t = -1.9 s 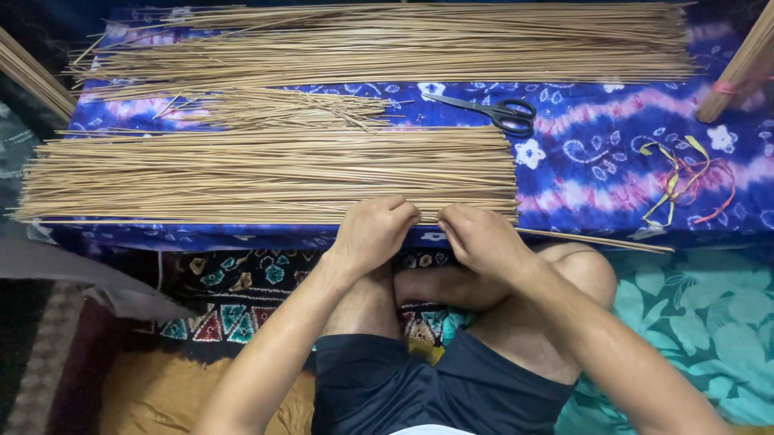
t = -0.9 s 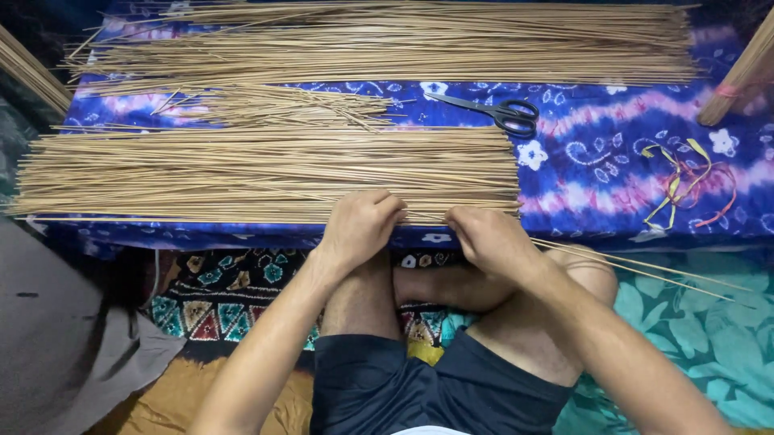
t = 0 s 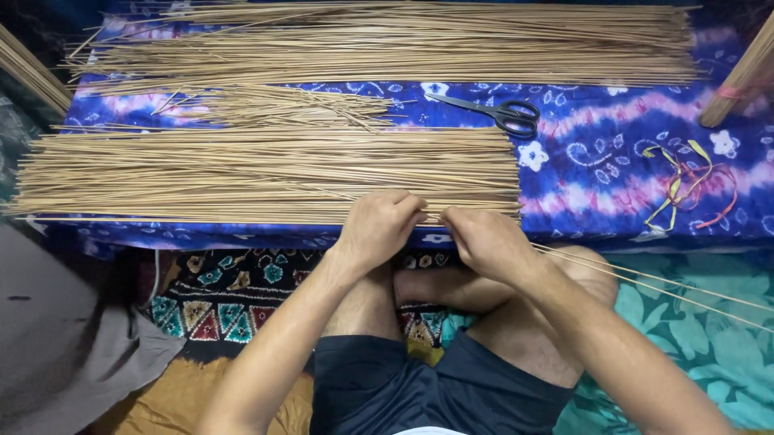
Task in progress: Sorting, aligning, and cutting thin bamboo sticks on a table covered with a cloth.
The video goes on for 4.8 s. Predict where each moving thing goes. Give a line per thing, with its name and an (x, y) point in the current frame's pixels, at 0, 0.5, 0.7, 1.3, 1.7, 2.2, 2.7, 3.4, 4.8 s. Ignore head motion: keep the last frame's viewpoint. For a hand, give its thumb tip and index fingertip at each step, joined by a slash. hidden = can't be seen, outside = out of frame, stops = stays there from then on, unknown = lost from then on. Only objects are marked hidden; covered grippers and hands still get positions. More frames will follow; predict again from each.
pair of long thin bamboo sticks: (508, 237) (515, 247) (514, 243) (516, 255) (521, 252) (521, 252) (523, 252) (468, 256) (429, 227)
left hand: (420, 213)/(415, 209) (421, 220)/(418, 214) (411, 216)/(408, 210) (416, 223)/(413, 217) (396, 212)/(393, 208) (389, 203)/(386, 199) (412, 231)/(406, 244) (400, 179)/(416, 157) (397, 167)/(400, 142)
right hand: (451, 227)/(452, 229) (445, 231)/(442, 229) (453, 230)/(450, 230) (452, 237)/(440, 229) (460, 233)/(451, 232) (463, 231)/(458, 234) (464, 227)/(456, 227) (446, 232)/(426, 227) (532, 130)/(536, 119)

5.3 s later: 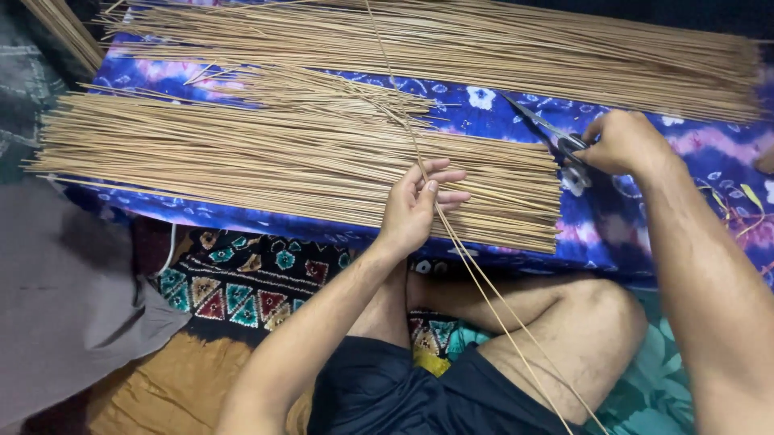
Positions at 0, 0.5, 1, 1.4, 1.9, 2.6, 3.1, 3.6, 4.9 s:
black-handled scissors: (559, 141) (529, 157) (484, 171) (486, 174) (493, 177) (565, 139) (570, 149) stops
pair of long thin bamboo sticks: (460, 248) (465, 261) (462, 261) (462, 263) (461, 269) (489, 305) (524, 286) (544, 234) (502, 215)
left hand: (434, 185)/(445, 163) (436, 187)/(448, 167) (434, 190)/(453, 169) (434, 192)/(454, 173) (436, 195)/(456, 180) (433, 187)/(444, 171) (417, 166)/(426, 149) (303, 152)/(301, 133) (432, 216)/(431, 214)
right hand: (583, 161)/(589, 148) (516, 193)/(560, 178) (497, 205)/(532, 188) (493, 208)/(533, 195) (504, 209)/(537, 197) (580, 157)/(598, 156) (515, 189)/(501, 198) (525, 232)/(522, 244) (523, 232)/(522, 233)

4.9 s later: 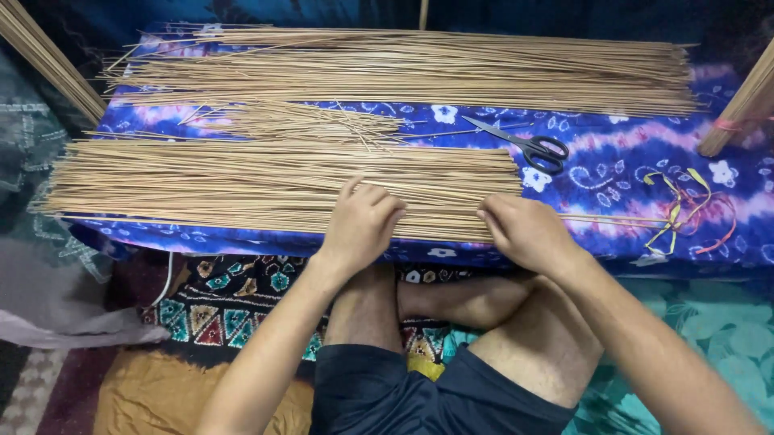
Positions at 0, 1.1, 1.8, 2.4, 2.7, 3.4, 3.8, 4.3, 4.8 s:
large bundle of trimmed bamboo sticks: (285, 188) (285, 188) (297, 185) (306, 185) stops
left hand: (402, 210)/(401, 207) (394, 182)/(395, 182) (406, 181)/(396, 149) stops
right hand: (486, 217)/(487, 218) (521, 191)/(516, 183) (550, 175)/(544, 151) (549, 173)/(533, 141) (568, 175)/(538, 141) (577, 169)/(549, 138) (599, 164)/(557, 136) (548, 214)/(535, 206) (548, 215)/(529, 204)

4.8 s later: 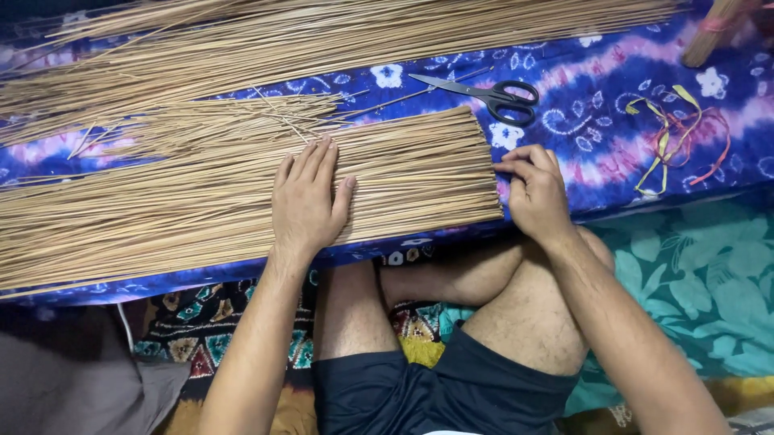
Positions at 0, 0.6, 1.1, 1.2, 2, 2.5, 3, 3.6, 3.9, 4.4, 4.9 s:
right hand: (516, 179)/(494, 171) (513, 179)/(489, 167) (510, 179)/(487, 160) (509, 178)/(490, 156) (506, 173)/(485, 152) (504, 165)/(484, 142) (510, 180)/(484, 151) (512, 183)/(485, 159) (509, 184)/(486, 161) (509, 187)/(489, 168) (508, 193)/(489, 171)

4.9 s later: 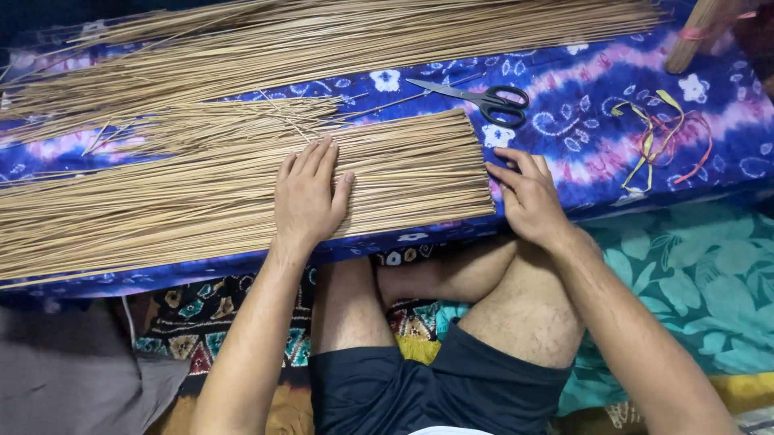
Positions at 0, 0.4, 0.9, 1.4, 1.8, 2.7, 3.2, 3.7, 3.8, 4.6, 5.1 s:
left hand: (352, 175)/(336, 145) (353, 173)/(335, 144) (352, 174)/(335, 145) (351, 173)/(334, 143) (352, 172)/(335, 143) (350, 171)/(333, 142) (348, 171)/(332, 142) (348, 172)/(332, 143) (348, 173)/(331, 143) (369, 234)/(349, 168) (366, 224)/(343, 165)
right hand: (503, 187)/(485, 165) (503, 193)/(486, 172) (504, 197)/(487, 178) (509, 205)/(491, 185) (513, 216)/(494, 196) (493, 234)/(494, 196) (437, 225)/(474, 149) (435, 218)/(467, 133) (435, 218)/(467, 133) (442, 222)/(473, 133) (443, 214)/(475, 130)

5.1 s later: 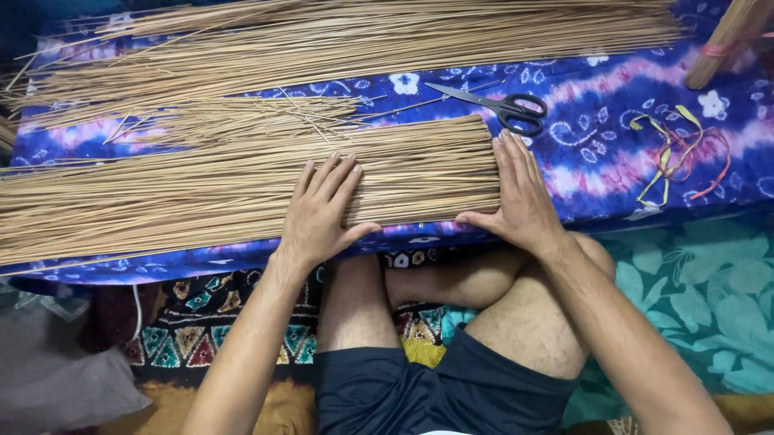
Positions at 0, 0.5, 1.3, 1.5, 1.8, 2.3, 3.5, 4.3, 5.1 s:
short thin bamboo stick piece: (432, 100) (432, 100) (432, 100) (432, 100) (432, 100) (432, 100) (432, 100) (434, 102) (347, 24)
left hand: (380, 227)/(360, 168) (379, 229)/(362, 167) (381, 230)/(362, 169) (381, 230)/(362, 168) (381, 227)/(363, 168) (380, 227)/(363, 168) (320, 151)/(305, 150) (372, 125)/(368, 117) (327, 51)/(331, 46)
right hand: (457, 220)/(493, 138) (437, 227)/(465, 140) (383, 171)/(410, 130) (381, 172)/(409, 133) (381, 177)/(412, 141) (381, 195)/(403, 135) (380, 198)/(402, 141) (380, 196)/(401, 139) (374, 196)/(404, 135)

